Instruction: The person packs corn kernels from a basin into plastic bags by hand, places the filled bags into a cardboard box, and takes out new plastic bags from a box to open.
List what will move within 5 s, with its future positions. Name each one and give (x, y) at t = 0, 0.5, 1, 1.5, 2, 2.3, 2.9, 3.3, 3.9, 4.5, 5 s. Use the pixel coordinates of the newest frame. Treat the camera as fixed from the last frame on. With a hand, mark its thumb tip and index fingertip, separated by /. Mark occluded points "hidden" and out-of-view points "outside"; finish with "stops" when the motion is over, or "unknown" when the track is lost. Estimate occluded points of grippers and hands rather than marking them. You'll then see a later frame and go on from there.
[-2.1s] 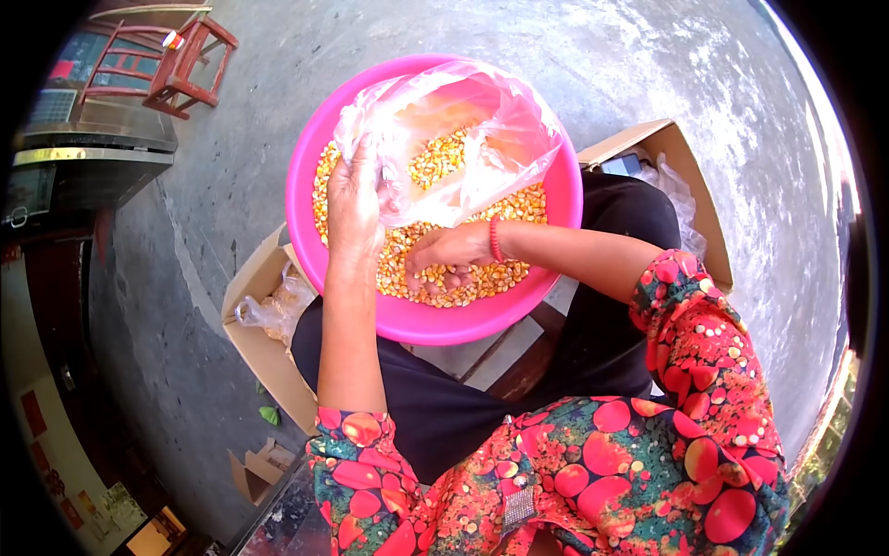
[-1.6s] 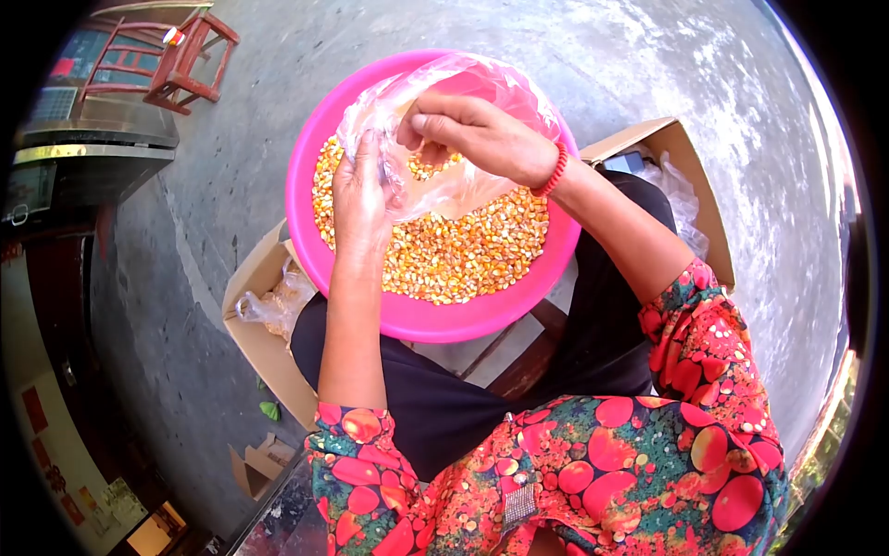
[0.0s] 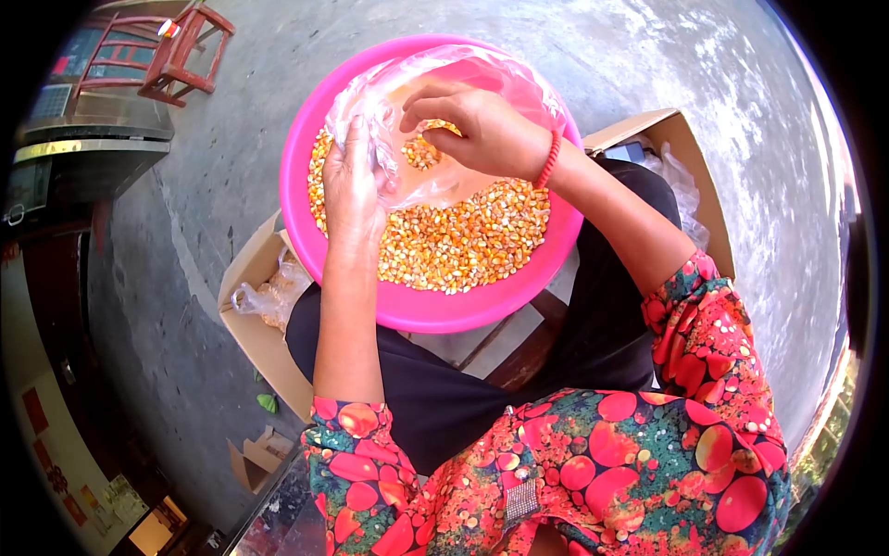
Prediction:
right hand: (421, 139)/(412, 128) (436, 277)/(432, 268) (402, 280)/(420, 292) (411, 135)/(404, 127) (423, 269)/(413, 252) (422, 279)/(423, 271) (398, 127)/(397, 136) (424, 273)/(425, 272) (428, 278)/(429, 273) (400, 133)/(398, 147) (429, 276)/(428, 271)

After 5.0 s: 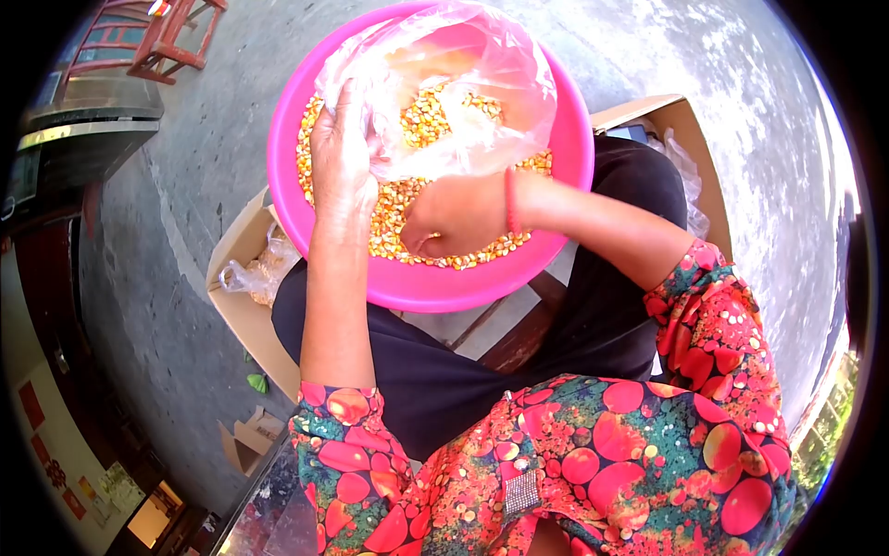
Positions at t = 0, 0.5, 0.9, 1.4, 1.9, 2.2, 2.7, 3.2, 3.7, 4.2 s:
right hand: (427, 253)/(425, 247) (422, 257)/(419, 251) (388, 229)/(393, 249) (409, 136)/(410, 154) (437, 248)/(428, 243) (415, 251)/(421, 259) (408, 79)/(399, 86) (437, 237)/(423, 224) (407, 248)/(415, 256) (407, 86)/(397, 108)

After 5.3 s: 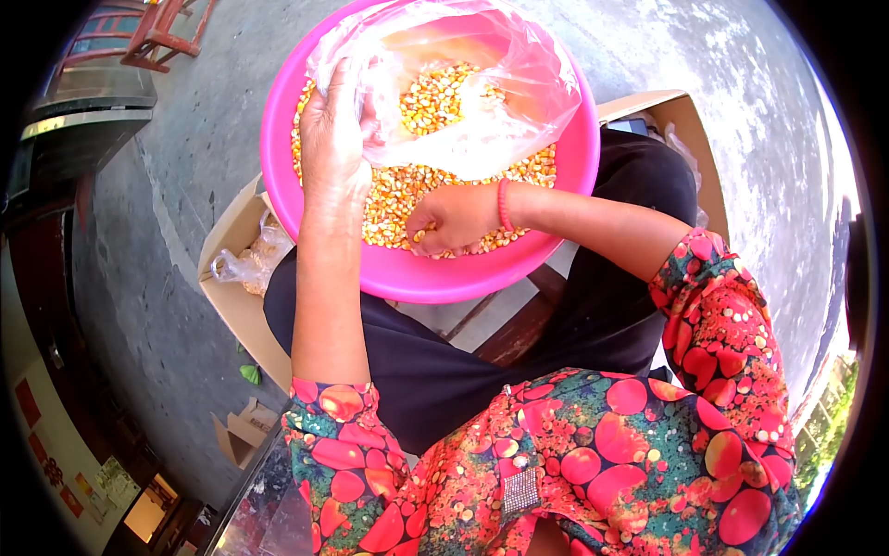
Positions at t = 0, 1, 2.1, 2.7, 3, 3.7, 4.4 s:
clear plastic bag: (442, 89) (420, 86) (448, 97) (439, 71) (440, 99) (450, 94) (446, 73)
left hand: (343, 63)/(361, 63) (336, 61)/(357, 57) (356, 62)/(376, 62) stops
right hand: (423, 256)/(429, 252) (478, 89)/(468, 78) (431, 248)/(427, 234) (394, 156)/(400, 184) (448, 97)/(427, 82) (438, 240)/(423, 223) (396, 167)/(398, 191)

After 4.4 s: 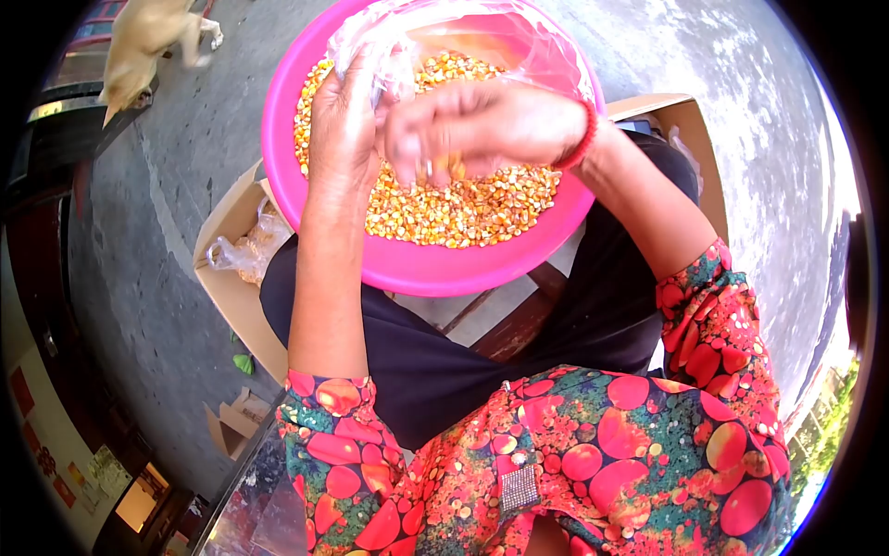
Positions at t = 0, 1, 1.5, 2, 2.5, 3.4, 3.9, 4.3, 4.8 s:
clear plastic bag: (458, 61) (455, 88) (446, 73) (420, 78) (416, 93) (377, 98) (162, 344) (226, 346) (308, 282)
left hand: (362, 45)/(390, 50) (361, 46)/(385, 50) (353, 45)/(382, 46) (306, 46)/(323, 36) (343, 53)/(373, 14) (393, 68)/(390, 31) (146, 322)/(149, 308) (216, 333)/(219, 332) (319, 270)/(309, 261)
right hand: (405, 152)/(406, 177) (436, 237)/(430, 226) (410, 117)/(404, 134) (489, 119)/(479, 110) (446, 70)/(429, 65) outside (461, 14)/(439, 14) (436, 40)/(418, 41) (434, 52)/(421, 55)

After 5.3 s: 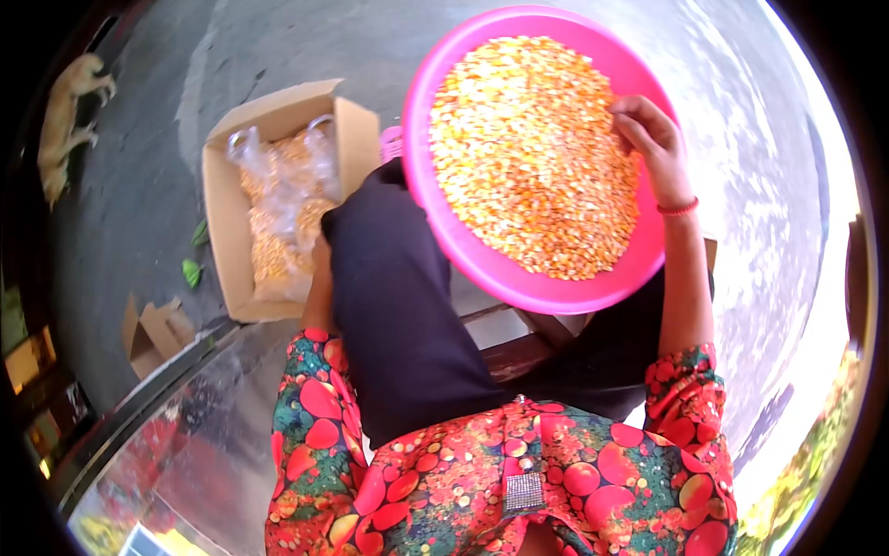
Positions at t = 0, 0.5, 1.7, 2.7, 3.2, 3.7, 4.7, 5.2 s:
pink plastic basin of corn kernels: (542, 158) (542, 158) (542, 158) (542, 158) (542, 158) (542, 158) (542, 158) (558, 150)
left hand: (333, 218)/(329, 210) (319, 198)/(315, 187) (334, 213)/(327, 196) (434, 354)/(430, 351) (479, 386)/(471, 369) (472, 405)/(474, 392) (483, 298)/(456, 255) (487, 239)/(465, 191)
right hand: (621, 119)/(611, 113) (602, 145)/(592, 140) (595, 254)/(595, 241) (583, 255)/(585, 248) (587, 264)/(585, 251) (591, 359)/(593, 349) (576, 396)/(571, 384) (634, 249)/(633, 238)

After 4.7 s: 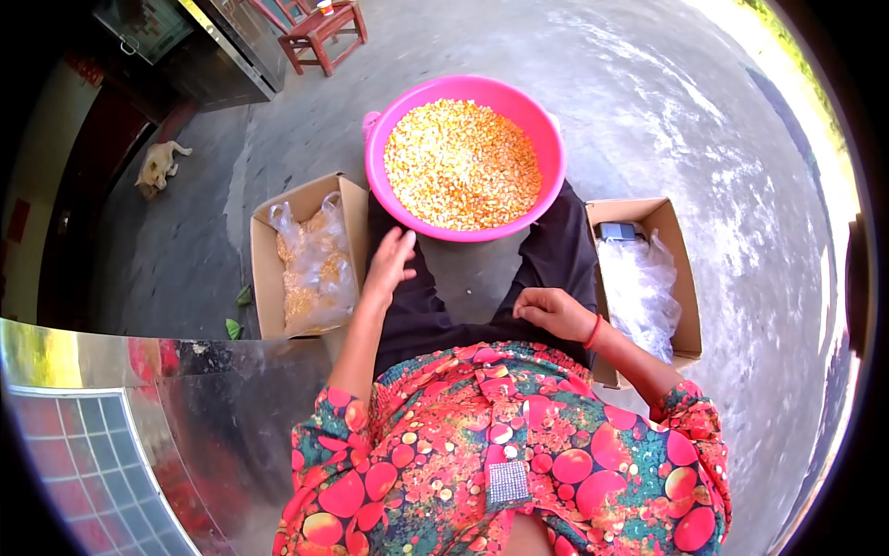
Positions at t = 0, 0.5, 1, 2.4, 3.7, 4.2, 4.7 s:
left hand: (412, 235)/(403, 229) (418, 212)/(405, 193) stops
right hand: (520, 312)/(513, 304) (534, 194)/(541, 195) (538, 196)/(541, 198) (539, 214)/(540, 221) (509, 287)/(509, 280) (502, 293)/(501, 284) (506, 295)/(502, 287)

